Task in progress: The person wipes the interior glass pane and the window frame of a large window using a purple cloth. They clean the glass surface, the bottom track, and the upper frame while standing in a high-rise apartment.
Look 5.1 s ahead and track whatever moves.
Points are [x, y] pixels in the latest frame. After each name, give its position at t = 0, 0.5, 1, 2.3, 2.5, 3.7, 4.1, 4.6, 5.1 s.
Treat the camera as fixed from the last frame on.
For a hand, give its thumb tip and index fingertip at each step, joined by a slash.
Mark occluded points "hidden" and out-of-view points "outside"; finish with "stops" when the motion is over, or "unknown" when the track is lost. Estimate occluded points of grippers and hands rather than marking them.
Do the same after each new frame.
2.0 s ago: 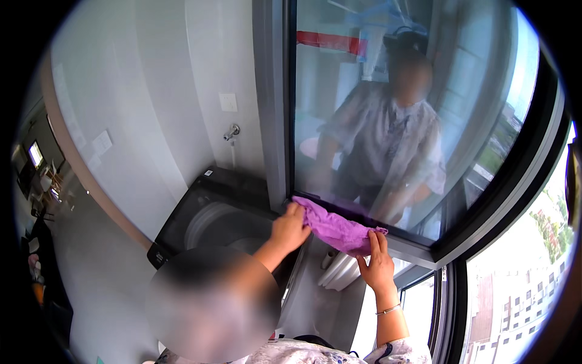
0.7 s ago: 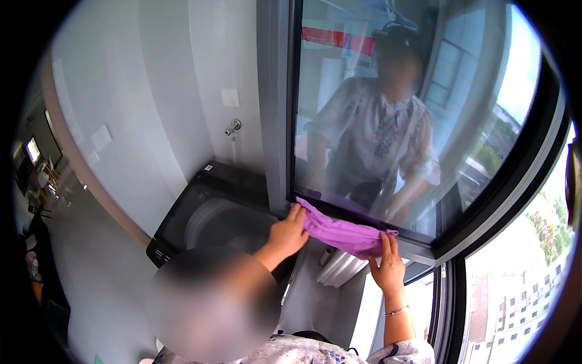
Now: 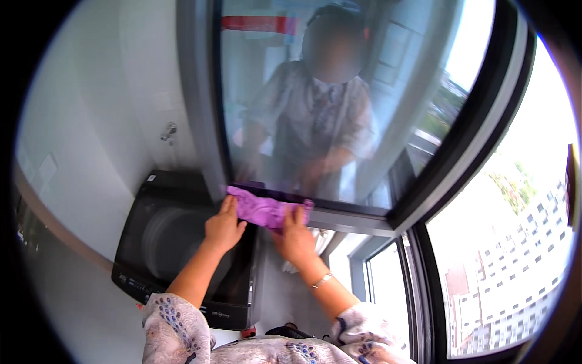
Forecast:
purple cloth: [266, 210] [315, 221] [338, 223] [335, 245] [360, 246] [268, 204] [243, 207] [238, 211] [220, 189]
gray-framed glass window sash: [341, 100] [341, 100] [341, 100] [341, 100] [341, 100] [335, 91] [341, 85] [349, 74] [346, 75]
left hand: [243, 224]/[234, 198] [280, 230]/[272, 202] [295, 222]/[298, 210] [303, 280]/[312, 261] [260, 248]/[262, 231] [213, 171]/[204, 152] [214, 176]/[206, 151] [209, 182]/[206, 157] [188, 172]/[208, 154]
right hand: [279, 235]/[294, 207] [350, 243]/[361, 217] [373, 237]/[381, 222] [344, 253]/[345, 243] [366, 254]/[370, 244] [272, 215]/[267, 197] [252, 215]/[243, 202] [248, 219]/[238, 202] [230, 204]/[214, 178]

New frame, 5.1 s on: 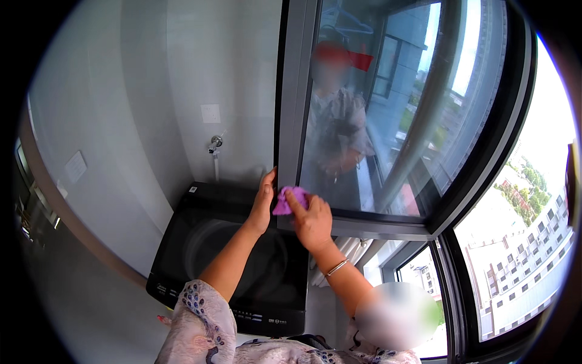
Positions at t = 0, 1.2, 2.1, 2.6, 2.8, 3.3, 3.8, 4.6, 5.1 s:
purple cloth: [291, 200] [282, 236] [307, 215] [312, 219] [370, 226] [426, 264] [437, 234] [388, 228] [373, 208]
gray-framed glass window sash: [402, 107] [395, 114] [393, 108] [388, 118] stops
left hand: [265, 182]/[276, 168] [266, 183]/[277, 165] [280, 187]/[274, 165] [288, 186]/[262, 170] [286, 184]/[261, 168] [283, 185]/[260, 170] stops
right hand: [298, 214]/[289, 189] [289, 248]/[276, 234] [317, 228]/[312, 212] [321, 228]/[315, 214] [375, 233]/[373, 220] [427, 260]/[432, 253] [424, 239]/[425, 229] [398, 238]/[397, 226] [374, 223]/[378, 209]

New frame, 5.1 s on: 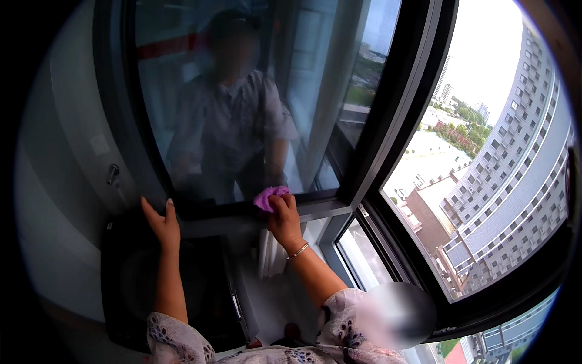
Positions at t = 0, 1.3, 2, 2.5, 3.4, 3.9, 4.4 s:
purple cloth: [271, 197] [284, 80] [207, 132] [205, 121] [199, 192] [266, 199] [351, 102]
gray-framed glass window sash: [264, 89] [271, 40] [266, 46] [257, 41] [261, 43] [256, 49] [263, 14]
left hand: [167, 200]/[144, 193] [169, 195]/[152, 196] [164, 192]/[154, 185] [144, 134]/[124, 126] [122, 133]/[123, 121] [129, 131]/[121, 126] [142, 145]/[116, 134]
right hand: [278, 213]/[277, 198] [281, 95]/[271, 70] [211, 151]/[187, 142] [202, 149]/[184, 133] [200, 212]/[181, 202] [270, 216]/[255, 213] [340, 125]/[340, 98]

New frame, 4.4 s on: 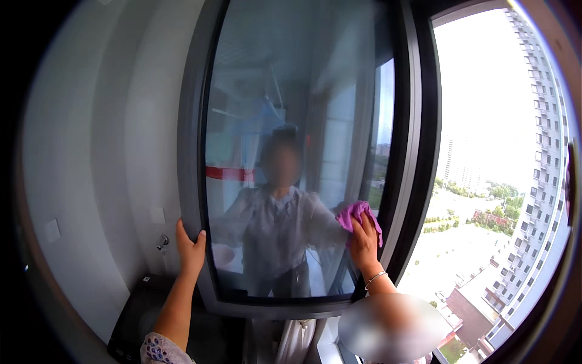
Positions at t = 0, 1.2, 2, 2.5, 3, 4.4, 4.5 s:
purple cloth: [360, 220] [387, 137] [242, 92] [394, 117] [249, 104] [402, 32] [397, 36]
gray-framed glass window sash: [296, 150] [300, 149] [305, 137] [306, 136] [311, 133] [303, 118] [301, 120]
left hand: [201, 231]/[182, 216] [206, 161]/[216, 142] [202, 161]/[208, 146] [209, 156]/[203, 137] [206, 159]/[202, 137] [209, 162]/[209, 139] [208, 162]/[209, 141]
right hand: [353, 239]/[351, 219] [368, 132]/[374, 116] [233, 107]/[237, 81] [377, 117]/[392, 104] [232, 118]/[233, 92] [385, 29]/[396, 22] [372, 27]/[383, 18]

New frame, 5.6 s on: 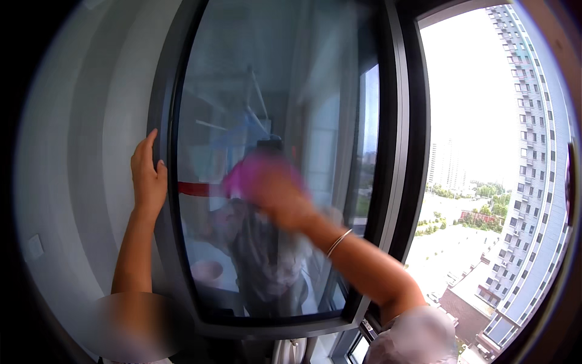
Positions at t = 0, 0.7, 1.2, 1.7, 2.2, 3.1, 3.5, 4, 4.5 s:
purple cloth: [259, 177] [360, 270] [365, 338] [378, 358] outside [376, 352] outside [405, 358] [401, 358]
gray-framed glass window sash: [275, 146] [282, 174] [291, 205] stops
left hand: [164, 160]/[160, 130] [159, 152]/[154, 126] [247, 268]/[241, 247] [356, 363]/[361, 360] [348, 348]/[352, 348] [315, 329]/[333, 327] [324, 346]/[331, 342] [376, 340]/[376, 330] [386, 354]/[394, 341]
right hand: [274, 198]/[262, 184] [346, 279]/[359, 267] [382, 333]/[372, 322] [396, 351]/[385, 344] outside/[404, 362] outside outside outside outside

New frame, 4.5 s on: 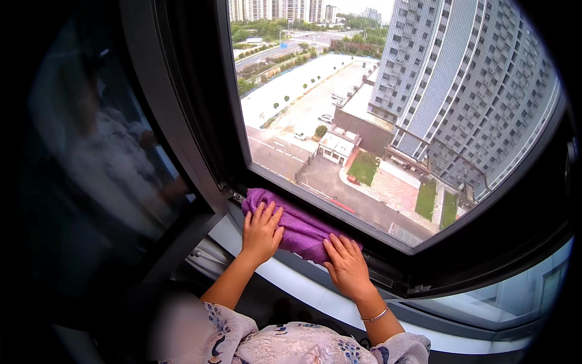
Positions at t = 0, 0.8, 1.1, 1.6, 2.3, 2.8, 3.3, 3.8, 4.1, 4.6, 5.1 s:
purple cloth: [300, 229] [277, 216] [286, 224] [270, 214] [271, 214] [272, 224] [272, 222] [275, 223] stops
left hand: [281, 229]/[280, 210] [266, 205]/[249, 186] [277, 214]/[258, 196] [260, 193]/[243, 179] [259, 207]/[245, 190] [222, 211]/[227, 204] [223, 210]/[226, 206] [224, 209]/[228, 208] [225, 208]/[230, 209] [223, 208]/[226, 209] [265, 223]/[250, 209]
right hand: [327, 265]/[328, 243] [281, 243]/[289, 218] [306, 250]/[305, 229] [277, 242]/[280, 215] [279, 237]/[273, 219] [286, 242]/[280, 222] [293, 243]/[286, 224] [296, 245]/[289, 225] [296, 246]/[289, 226] [294, 246]/[287, 227] [291, 248]/[287, 226]

